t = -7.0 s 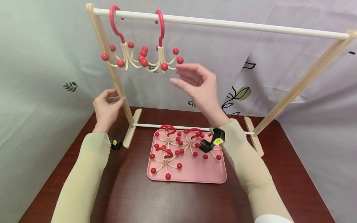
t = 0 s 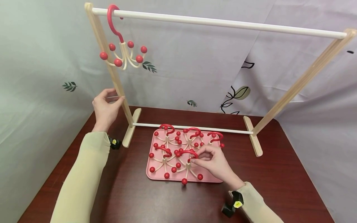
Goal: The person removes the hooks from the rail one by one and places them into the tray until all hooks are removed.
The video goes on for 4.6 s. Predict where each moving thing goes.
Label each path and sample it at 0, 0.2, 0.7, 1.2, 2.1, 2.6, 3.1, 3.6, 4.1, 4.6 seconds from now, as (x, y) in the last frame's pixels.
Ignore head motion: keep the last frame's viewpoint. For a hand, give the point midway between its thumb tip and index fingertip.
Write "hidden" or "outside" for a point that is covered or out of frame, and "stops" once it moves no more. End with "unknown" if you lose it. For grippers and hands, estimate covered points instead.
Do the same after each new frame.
right hand: (191, 160) (190, 160) (191, 159) (191, 159) (199, 134) (195, 116) (182, 98) (171, 66) (162, 53) (149, 44)

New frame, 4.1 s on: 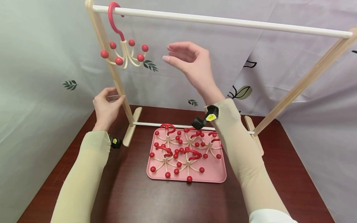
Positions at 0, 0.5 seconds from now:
right hand: (164, 51) (151, 42)

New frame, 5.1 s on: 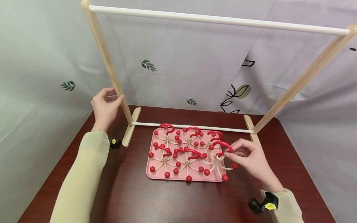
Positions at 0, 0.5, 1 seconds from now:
right hand: (228, 155) (223, 159) (219, 161)

